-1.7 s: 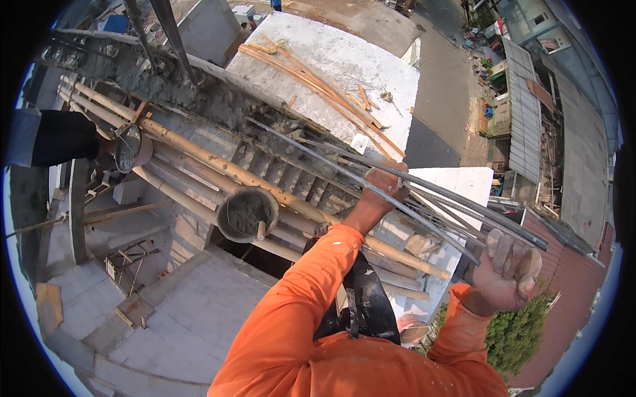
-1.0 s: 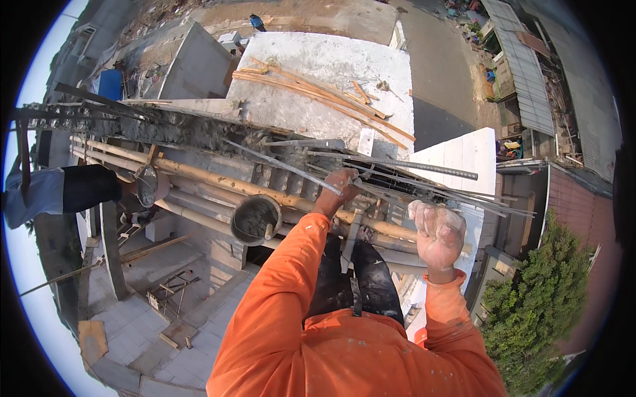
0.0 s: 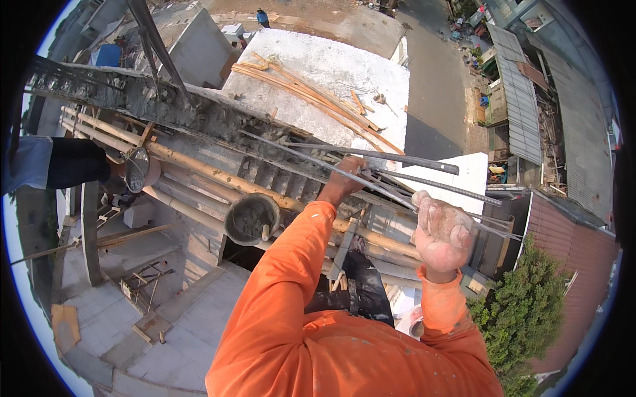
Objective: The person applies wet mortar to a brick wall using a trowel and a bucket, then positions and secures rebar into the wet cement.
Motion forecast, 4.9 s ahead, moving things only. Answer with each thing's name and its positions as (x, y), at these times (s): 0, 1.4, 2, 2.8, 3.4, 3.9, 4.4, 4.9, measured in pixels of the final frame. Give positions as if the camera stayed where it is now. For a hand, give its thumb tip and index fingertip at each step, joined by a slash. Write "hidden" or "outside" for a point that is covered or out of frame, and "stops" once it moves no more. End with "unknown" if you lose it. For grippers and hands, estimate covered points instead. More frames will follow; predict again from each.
short thin steel rod: (343, 173) (285, 167) (254, 153) (251, 115) (229, 111) (232, 102) (223, 110) (234, 119)
left hand: (370, 175)/(366, 170) (306, 161)/(300, 162) (286, 127)/(278, 137) (252, 116)/(250, 120) (252, 106)/(249, 107) (247, 100)/(247, 110) (247, 104)/(245, 112) (249, 109)/(246, 109)
right hand: (466, 231)/(442, 239) (351, 209)/(355, 225) (482, 212)/(443, 223) (282, 103)/(295, 121) (292, 65)/(303, 89) (272, 56)/(285, 81) (265, 87)/(283, 105) (256, 106)/(274, 121)

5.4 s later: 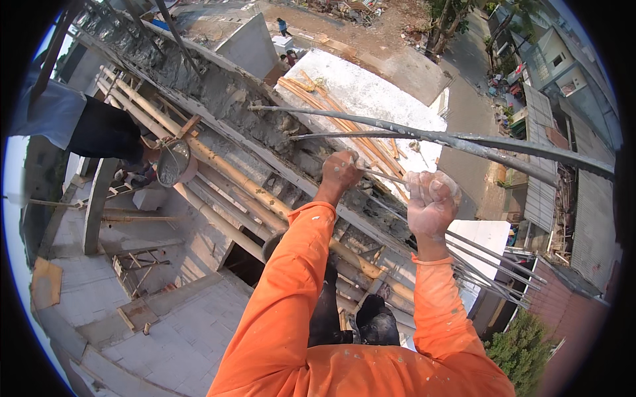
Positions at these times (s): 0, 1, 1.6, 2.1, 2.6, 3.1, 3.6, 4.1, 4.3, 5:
short thin steel rod: (362, 170) (300, 186) (403, 303) (432, 276) (440, 256) (417, 203) (410, 200) (419, 263) (369, 316) (292, 317)
left hand: (356, 156)/(347, 157) (369, 178)/(354, 183) (438, 301)/(420, 298) (416, 253)/(407, 251) (431, 245)/(420, 242) (437, 227)/(432, 229) (426, 216)/(417, 219) (444, 267)/(426, 268) (382, 311)/(365, 312) (288, 326)/(286, 329)
right hand: (430, 184)/(434, 202) (513, 336)/(509, 316) (474, 350)/(473, 337) (482, 334)/(475, 330) (497, 296)/(485, 292) (428, 306)/(431, 298) (366, 376)/(362, 376) (403, 358)/(401, 357) (434, 337)/(432, 335) (507, 274)/(505, 261)

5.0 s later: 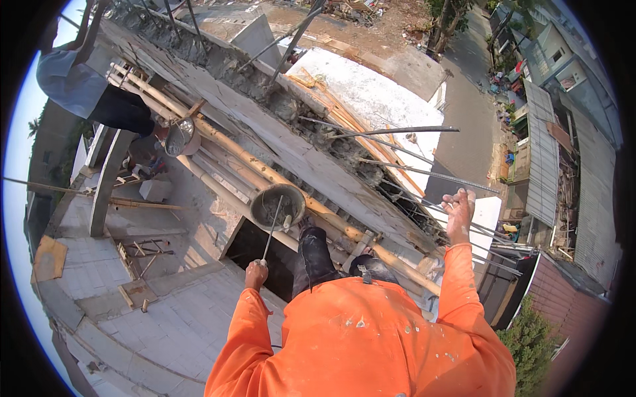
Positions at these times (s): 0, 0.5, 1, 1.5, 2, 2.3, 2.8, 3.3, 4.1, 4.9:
short thin steel rod: (266, 250) (241, 218) (255, 205) (272, 198) stops
mortar bucket with wire handle: (277, 208) (277, 208) (277, 208) (277, 208) (277, 208) (277, 208) (277, 208) (279, 208) (362, 227) (394, 251)
trowel with wooden handle: (288, 217) (288, 217) (288, 217) (288, 217) (289, 218) (284, 214) (254, 221) (246, 232) (334, 227) (362, 264)
left hand: (262, 258)/(261, 264) (245, 233)/(246, 234) (255, 211)/(255, 212) (248, 214)/(252, 216) (292, 227)/(288, 232) (288, 217)/(286, 221) (262, 244)/(249, 233) (262, 249)/(254, 253) (320, 235)/(319, 235) (345, 266)/(347, 263)
right hand: (463, 190)/(465, 186) (495, 191)/(495, 193) (501, 189)/(502, 188) (520, 203)/(513, 206) (507, 195)/(497, 202) (500, 192)/(491, 198) (302, 233)/(320, 230) (292, 222)/(298, 225) (374, 245)/(381, 231) (401, 272)/(412, 258)

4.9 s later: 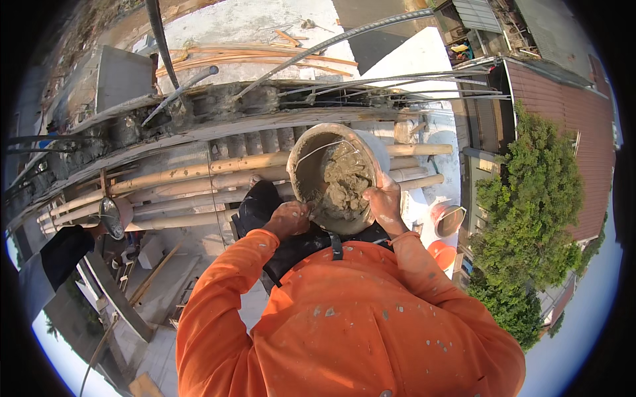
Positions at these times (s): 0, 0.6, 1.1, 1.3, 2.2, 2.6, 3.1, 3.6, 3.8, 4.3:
mortar bucket with wire handle: (338, 179) (330, 181) (328, 175) (324, 183) (310, 180) (322, 173) (322, 176) (312, 177) stops
trowel with wooden handle: (323, 201) (256, 208) (134, 156) (124, 151) (115, 158) (110, 189) (74, 197) (95, 156) (92, 172) (89, 182)
left hand: (307, 217)/(307, 210) (226, 233)/(229, 221) (123, 194)/(123, 177) (110, 182)/(116, 171) (114, 176)/(115, 174) (119, 199)/(118, 201) (84, 209)/(83, 206) (99, 171)/(101, 175) (95, 184)/(97, 185) (93, 194)/(95, 197)
right hand: (367, 190)/(370, 164) (373, 188)/(378, 167) (381, 198)/(384, 189) (382, 203)/(383, 200) (358, 199)/(365, 180) (367, 197)/(375, 175) (369, 195)/(376, 177) (362, 195)/(367, 177) stops

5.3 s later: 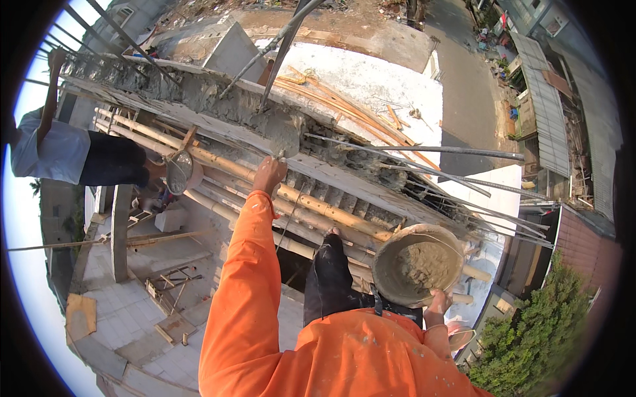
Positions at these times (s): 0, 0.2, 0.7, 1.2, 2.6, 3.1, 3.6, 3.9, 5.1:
mortar bucket with wire handle: (418, 265) (418, 266) (422, 267) (425, 264) (439, 267) (434, 262) (421, 265) (421, 266) (437, 272)
trowel with wooden handle: (282, 147) (282, 160) (284, 138) (323, 222) (413, 273) (328, 194) (311, 175) (302, 163) (325, 155)
left hand: (280, 165)/(276, 167) (286, 178)/(283, 181) (284, 158)/(280, 161) (306, 245)/(304, 234) (399, 284)/(403, 269) (307, 208)/(306, 197) (298, 190)/(295, 185) (299, 179)/(294, 176) (323, 169)/(318, 166)
right hand: (434, 294)/(443, 282) (435, 294)/(443, 282) (439, 294)/(448, 282) (439, 291)/(448, 282) (450, 295)/(457, 287) (451, 291)/(458, 283) (440, 292)/(449, 281) (441, 291)/(448, 280) (449, 300)/(455, 294)

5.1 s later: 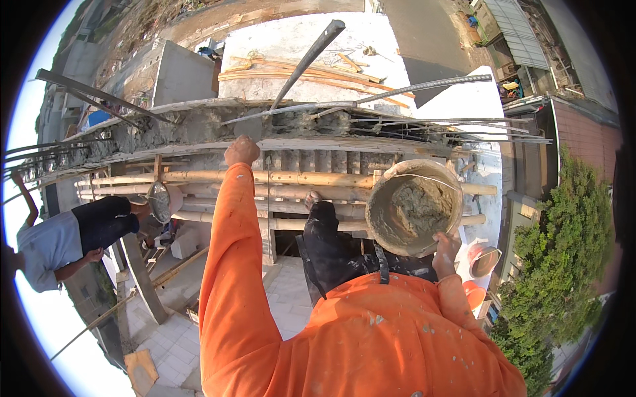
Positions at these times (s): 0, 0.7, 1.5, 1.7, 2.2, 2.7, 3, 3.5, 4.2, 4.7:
mortar bucket with wire handle: (414, 206) (414, 209) (421, 209) (425, 207) (422, 212) (408, 214) (410, 215) (426, 210) (437, 209) (428, 208)
trowel with wooden handle: (247, 134) (387, 201) (403, 223) (374, 219) (289, 147) (276, 148) (298, 133) (282, 146) (283, 153) (342, 176)
left hand: (250, 148)/(246, 146) (376, 212)/(374, 207) (387, 239)/(386, 228) (350, 236)/(350, 220) (267, 164)/(269, 156) (263, 169)/(263, 160) (298, 155)/(294, 152) (289, 162)/(284, 163) (297, 171)/(295, 168) (342, 208)/(335, 196)
right hand: (438, 235)/(444, 225) (428, 240)/(435, 227) (444, 240)/(447, 234) (447, 236)/(455, 224) (442, 246)/(448, 240) (431, 247)/(438, 237) (437, 244)/(443, 235) (449, 243)/(456, 233) (458, 242)/(466, 231) (450, 238)/(456, 228)

